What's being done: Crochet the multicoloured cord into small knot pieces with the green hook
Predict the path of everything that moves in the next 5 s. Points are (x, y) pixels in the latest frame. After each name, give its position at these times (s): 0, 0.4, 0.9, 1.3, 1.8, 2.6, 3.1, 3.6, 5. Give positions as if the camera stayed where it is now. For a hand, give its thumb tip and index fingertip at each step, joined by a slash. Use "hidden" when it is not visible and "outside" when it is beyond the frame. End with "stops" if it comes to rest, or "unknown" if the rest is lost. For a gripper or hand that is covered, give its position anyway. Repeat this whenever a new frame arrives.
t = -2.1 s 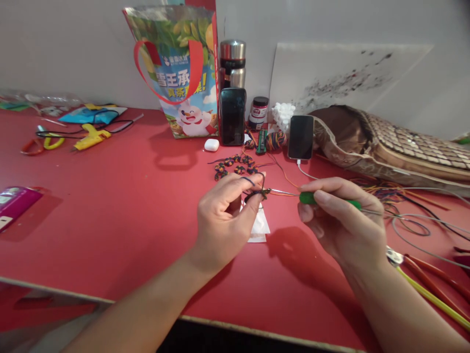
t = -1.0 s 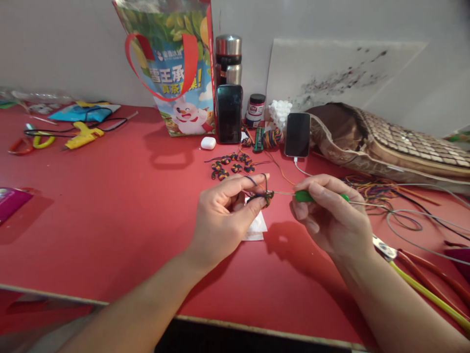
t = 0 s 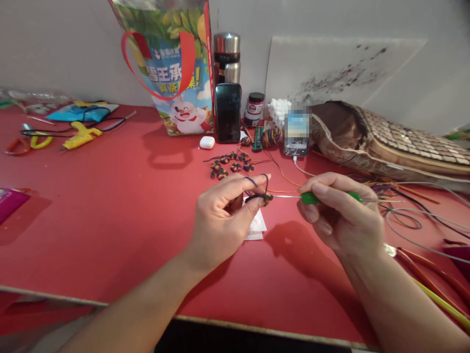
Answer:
green-handled crochet hook: (326, 198) (326, 198) (327, 199) (327, 200) (327, 200) (327, 203) (310, 196) (304, 197) (300, 200)
left hand: (266, 198)/(274, 189) (267, 199)/(273, 187) (268, 201)/(278, 196) (271, 202)/(279, 198) (270, 203)/(279, 198) (281, 209)/(276, 185) (275, 196)/(265, 182) (276, 191)/(263, 187) (275, 194)/(262, 177)
right hand: (309, 183)/(305, 191) (310, 182)/(307, 192) (311, 186)/(308, 195) (310, 186)/(307, 196) (310, 187)/(303, 195) (306, 191)/(299, 198) (306, 191)/(295, 185) (299, 191)/(288, 184) (293, 196)/(283, 188)

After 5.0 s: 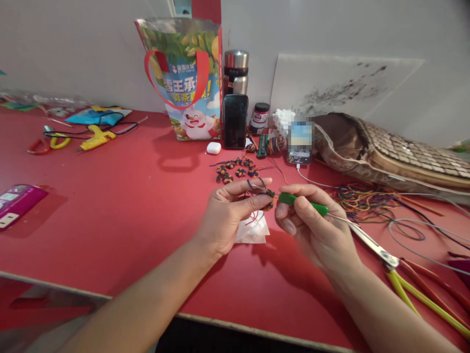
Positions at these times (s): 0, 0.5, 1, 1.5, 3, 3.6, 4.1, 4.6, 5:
green-handled crochet hook: (303, 204) (302, 205) (300, 203) (303, 205) (274, 195) (266, 185) (262, 185) (295, 209) (294, 202)
multicoloured cord knot piece with trailing cord: (269, 199) (267, 203) (267, 195) (265, 195) (246, 194) (238, 186) (235, 183) (264, 200) (264, 198)
left hand: (280, 198)/(268, 182) (277, 197)/(268, 178) (283, 195)/(279, 205) (281, 205)/(271, 184) (255, 182)/(241, 152) (247, 175)/(235, 146) (244, 169)/(229, 134) (278, 196)/(264, 163) (277, 195)/(264, 163)
right hand: (297, 200)/(287, 193) (296, 198)/(286, 192) (295, 198)/(284, 192) (297, 199)/(283, 194) (241, 226)/(242, 207) (251, 214)/(250, 232) (254, 228)/(254, 233) (284, 215)/(279, 194) (294, 205)/(284, 188)

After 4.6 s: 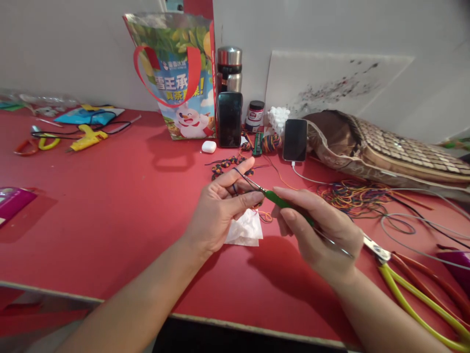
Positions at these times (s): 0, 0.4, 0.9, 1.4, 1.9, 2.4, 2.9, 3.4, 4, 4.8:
green-handled crochet hook: (288, 207) (286, 200) (284, 204) (285, 200) (287, 197) (288, 197) (292, 196) (297, 197) (303, 197) (308, 200)
multicoloured cord knot piece with trailing cord: (258, 199) (257, 197) (257, 196) (255, 196) (255, 195) (253, 194) stops
left hand: (271, 194)/(257, 161) (270, 193)/(258, 161) (270, 193)/(252, 162) (266, 195)/(257, 169) (266, 193)/(255, 166) (264, 192)/(254, 166) (260, 189)/(250, 164) (260, 189)/(253, 165) (262, 192)/(256, 165) (260, 193)/(256, 165)
right hand: (277, 214)/(271, 192) (287, 203)/(277, 186) (275, 206)/(265, 187) (288, 199)/(277, 186) (290, 194)/(278, 186) (291, 190)/(278, 184) (293, 191)/(282, 184) (300, 191)/(289, 185) (305, 191)/(295, 185) (307, 197)/(297, 187)

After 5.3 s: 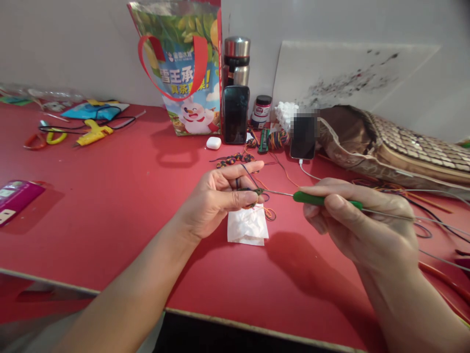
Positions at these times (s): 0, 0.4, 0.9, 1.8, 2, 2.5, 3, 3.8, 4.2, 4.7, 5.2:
green-handled crochet hook: (325, 201) (325, 202) (325, 203) (303, 193) (303, 192) (303, 197) (308, 206) (308, 201) (303, 201) (307, 202) (307, 200)
multicoloured cord knot piece with trailing cord: (258, 193) (259, 196) (259, 199) (262, 188) (264, 188) (266, 195) (271, 207) (276, 209) (270, 209) (277, 213) (273, 206)
left hand: (266, 196)/(266, 165) (267, 199)/(269, 167) (267, 203)/(271, 168) (276, 195)/(264, 158) (279, 195)/(267, 158) (282, 203)/(274, 170) (291, 211)/(284, 202) (287, 209)/(281, 201) (273, 202)/(285, 201) (290, 207)/(275, 212) (281, 197)/(272, 199)
right hand: (325, 200)/(314, 191) (324, 199)/(311, 189) (321, 198)/(309, 194) (309, 180)/(288, 183) (309, 180)/(288, 183) (310, 188)/(293, 194) (313, 196)/(299, 202) (313, 191)/(297, 197) (308, 191)/(292, 195) (310, 189)/(301, 205) (309, 188)/(296, 194)

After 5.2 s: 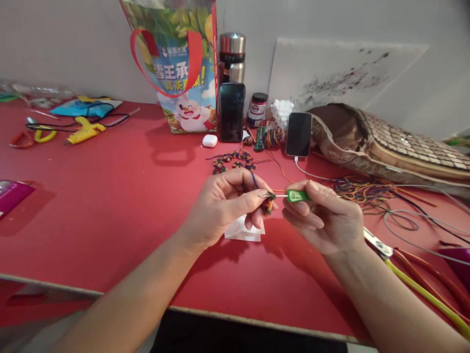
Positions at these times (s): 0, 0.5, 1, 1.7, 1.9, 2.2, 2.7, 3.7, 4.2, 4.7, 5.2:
green-handled crochet hook: (301, 196) (301, 191) (300, 190) (301, 187) (301, 187) (299, 185) (293, 190) (285, 197) (286, 189) (289, 199) (284, 189)
multicoloured cord knot piece with trailing cord: (268, 202) (264, 192) (261, 188) (261, 186) (262, 185) (260, 181) (257, 186) (257, 199) (262, 188) (263, 189) (264, 192)
left hand: (276, 193)/(267, 196) (269, 179)/(261, 185) (264, 176)/(255, 184) (263, 178)/(258, 183) (265, 180)/(263, 178) (278, 185)/(259, 158) (270, 194)/(263, 155) (277, 209)/(265, 155) (271, 187)/(255, 154) (276, 190)/(253, 153) (274, 193)/(263, 160)
right hand: (303, 184)/(290, 190) (303, 179)/(294, 187) (303, 178)/(292, 184) (303, 176)/(293, 182) (305, 175)/(293, 180) (308, 176)/(290, 177) (301, 179)/(284, 178) (282, 186)/(270, 187) (290, 182)/(276, 177) (283, 199)/(278, 179) (294, 175)/(273, 179)

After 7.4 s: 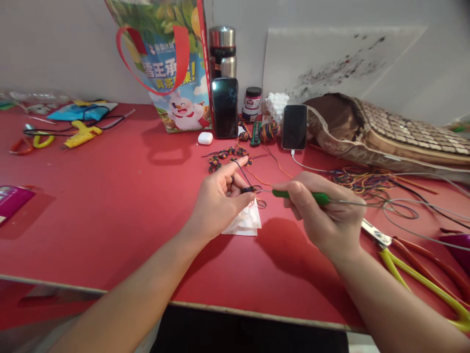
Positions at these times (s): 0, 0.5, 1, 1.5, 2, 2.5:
green-handled crochet hook: (303, 196) (293, 208) (272, 206) (277, 220) (296, 212) (305, 197)
multicoloured cord knot piece with trailing cord: (250, 190) (247, 185) (250, 187) (247, 182) (242, 184) (248, 200)
left hand: (261, 194)/(250, 160) (260, 186)/(241, 157) (256, 184)/(251, 159) (253, 182)/(248, 146) (248, 185)/(256, 160) (250, 207)/(245, 208)
right hand: (287, 183)/(276, 198) (266, 200)/(252, 192) (257, 202)/(246, 183) (261, 206)/(246, 190) (273, 203)/(258, 201) (289, 189)/(289, 204)

